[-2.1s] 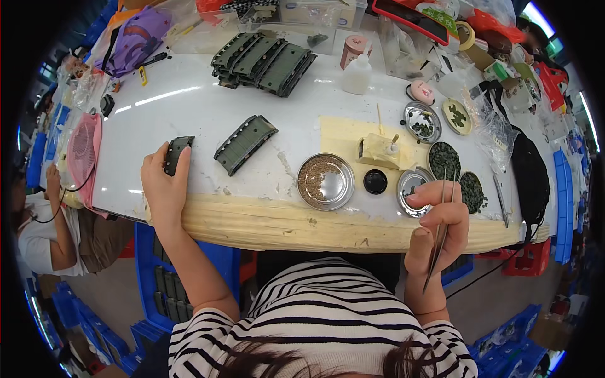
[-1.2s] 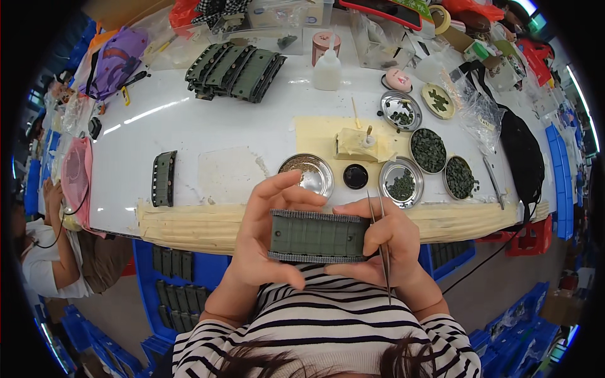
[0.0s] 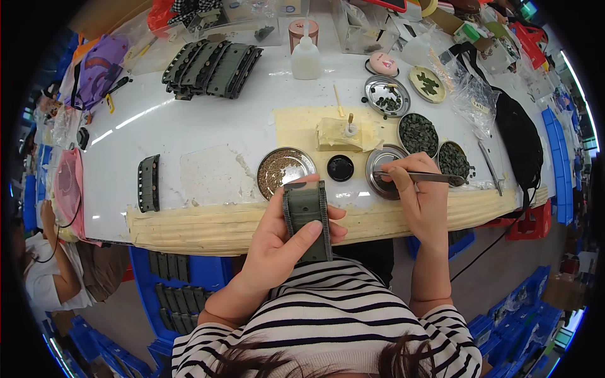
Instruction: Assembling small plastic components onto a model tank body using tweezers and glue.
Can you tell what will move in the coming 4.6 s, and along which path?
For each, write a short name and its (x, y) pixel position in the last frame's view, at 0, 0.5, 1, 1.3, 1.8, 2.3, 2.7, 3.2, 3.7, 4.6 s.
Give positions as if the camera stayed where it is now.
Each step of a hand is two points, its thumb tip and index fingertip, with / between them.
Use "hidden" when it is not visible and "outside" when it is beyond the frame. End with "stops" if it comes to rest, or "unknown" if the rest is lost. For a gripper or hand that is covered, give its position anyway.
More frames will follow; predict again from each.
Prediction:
green model tank body: (307, 220) (308, 222) (328, 225) (328, 227) (327, 236) (329, 238) (330, 230) (327, 234) (329, 229) (312, 215)
metal tweezers: (421, 177) (425, 180) (399, 234) (400, 223) (399, 216) (399, 214) (401, 213) (399, 222) (401, 211) (391, 173)
left hand: (315, 223)/(307, 177) (309, 219)/(320, 195) (315, 203)/(334, 220) (314, 202)/(327, 225) (317, 205)/(323, 236) (321, 206)/(327, 237) (320, 204)/(330, 231) (317, 201)/(328, 231) (316, 205)/(335, 213) (314, 216)/(318, 178)
right hand: (393, 169)/(388, 167) (395, 171)/(390, 169) (346, 245)/(343, 217) (357, 230)/(346, 214) (363, 229)/(345, 219) (368, 229)/(349, 222) (364, 219)/(350, 213) (358, 226)/(344, 217) (372, 206)/(353, 208) (358, 165)/(354, 163)

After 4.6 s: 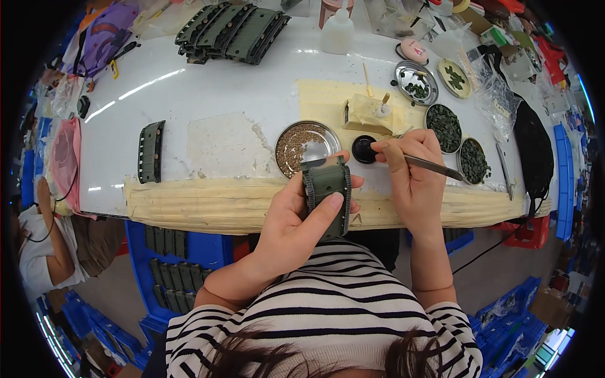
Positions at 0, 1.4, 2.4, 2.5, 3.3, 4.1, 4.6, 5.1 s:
green model tank body: (327, 197) (343, 186) (344, 183) (344, 184) (346, 184) (350, 208) (354, 238) (353, 239)
metal tweezers: (418, 162) (421, 222) (417, 223) (416, 223) (424, 222) (457, 215) (435, 204) (431, 210)
left hand: (337, 198)/(341, 157) (351, 198)/(343, 142) (354, 196)/(343, 142) (354, 198)/(343, 142) (354, 199)/(338, 145) (359, 220)/(367, 165) (360, 247)/(378, 210) (362, 250)/(380, 217)
right hand: (384, 149)/(380, 146) (373, 202)/(359, 189) (375, 206)/(360, 187) (375, 206)/(360, 188) (374, 197)/(360, 191) (456, 226)/(404, 188) (403, 212)/(383, 208) (418, 252)/(380, 216)

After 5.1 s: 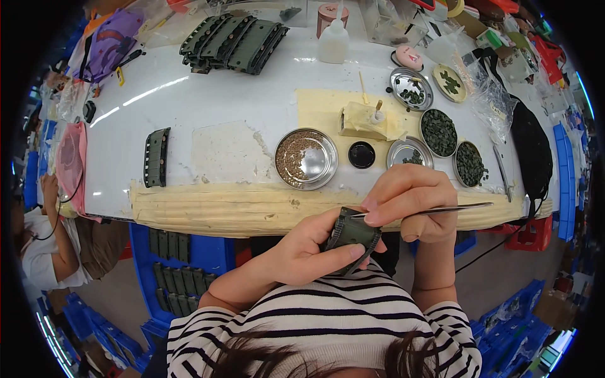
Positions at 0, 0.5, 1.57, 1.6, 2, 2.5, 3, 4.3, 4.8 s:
left hand: (358, 251)/(376, 220) (358, 251)/(376, 220) (357, 249)/(372, 229) (357, 250)/(372, 229) (358, 252)/(372, 234) (357, 255)/(375, 236) (356, 252)/(375, 232) (351, 245)/(369, 213) (351, 245)/(369, 221)
right hand: (410, 250)/(374, 217) (410, 249)/(372, 218) (385, 238)/(366, 216) (380, 237)/(366, 215) (387, 238)/(370, 215) (393, 241)/(371, 215) (384, 230)/(368, 216) (387, 227)/(365, 213) (379, 226)/(362, 214)

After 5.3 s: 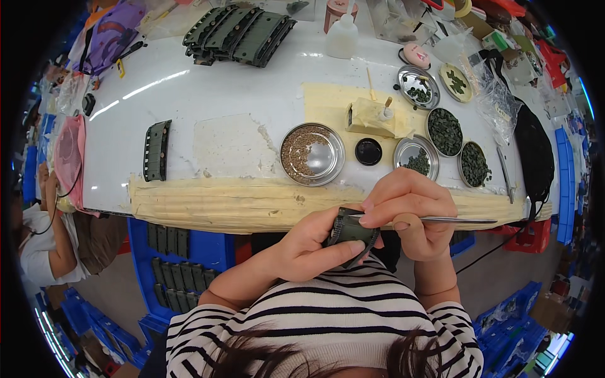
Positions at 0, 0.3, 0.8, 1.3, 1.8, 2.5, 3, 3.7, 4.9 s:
green model tank body: (351, 236) (344, 247) (343, 251) (343, 252) (341, 252) (342, 249) (341, 226) (343, 229) (250, 187)
metal tweezers: (424, 218) (433, 215) (427, 207) (427, 209) (425, 214) (423, 211) (434, 201) (429, 210) (369, 157)
left hand: (357, 247)/(376, 222) (350, 260)/(376, 231) (348, 268)/(382, 242) (350, 267)/(384, 243) (347, 266)/(374, 250) (347, 262)/(370, 247) (349, 235)/(372, 198) (349, 242)/(369, 207) (239, 169)/(259, 168)
right hand: (383, 217)/(367, 216) (399, 241)/(386, 215) (396, 239)/(384, 216) (388, 241)/(379, 222) (396, 236)/(378, 225) (387, 225)/(377, 223) (417, 225)/(394, 201) (395, 234)/(379, 209) (326, 156)/(322, 150)

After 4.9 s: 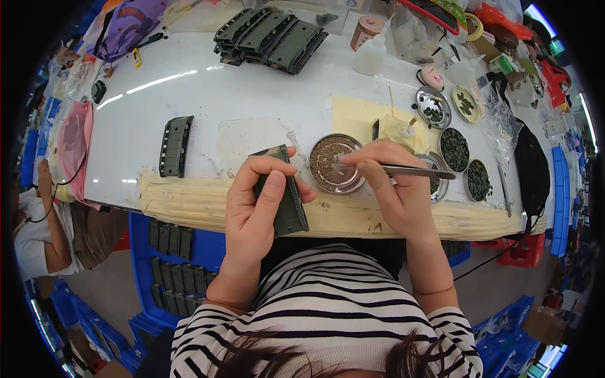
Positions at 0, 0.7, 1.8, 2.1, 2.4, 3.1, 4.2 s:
green model tank body: (282, 190) (343, 209) (347, 207) (346, 207) (347, 207) (337, 202) (344, 200)
metal tweezers: (395, 169) (428, 197) (402, 248) (401, 248) (412, 243) (435, 181) (436, 212)
left hand: (273, 172)/(291, 172) (338, 172)/(350, 196) (344, 176)/(356, 196) (342, 177)/(353, 196) (344, 178)/(357, 189) (348, 195)/(354, 165) (358, 205)/(357, 164)
right hand: (357, 166)/(352, 160) (391, 194)/(376, 181) (361, 243)/(361, 205) (357, 243)/(361, 205) (373, 230)/(367, 204) (413, 166)/(407, 164) (397, 198)/(384, 185)

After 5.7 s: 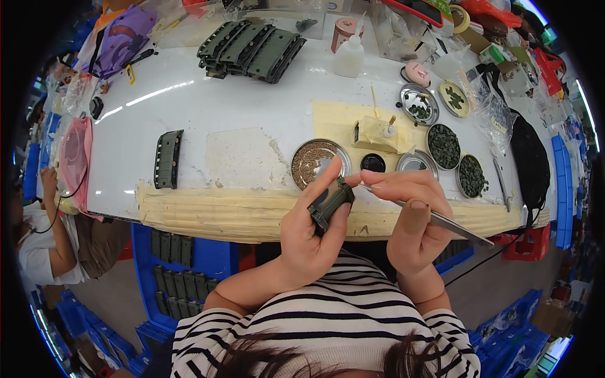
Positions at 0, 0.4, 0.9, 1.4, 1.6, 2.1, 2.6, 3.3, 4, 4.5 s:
green model tank body: (330, 205) (324, 202) (326, 204) (329, 206) (331, 207) (331, 208) (332, 207) (339, 214) stops
metal tweezers: (428, 215) (421, 179) (417, 178) (421, 211) (421, 212) (420, 218) (420, 220) (410, 255) stops
right hand: (400, 194)/(378, 187) (391, 165)/(389, 165) (389, 166)/(389, 163) (381, 200)/(368, 189) (377, 200)/(364, 188) (371, 204)/(363, 192) (372, 209)/(368, 191) (370, 243)/(371, 216) (369, 248)/(372, 218) (373, 238)/(370, 213)

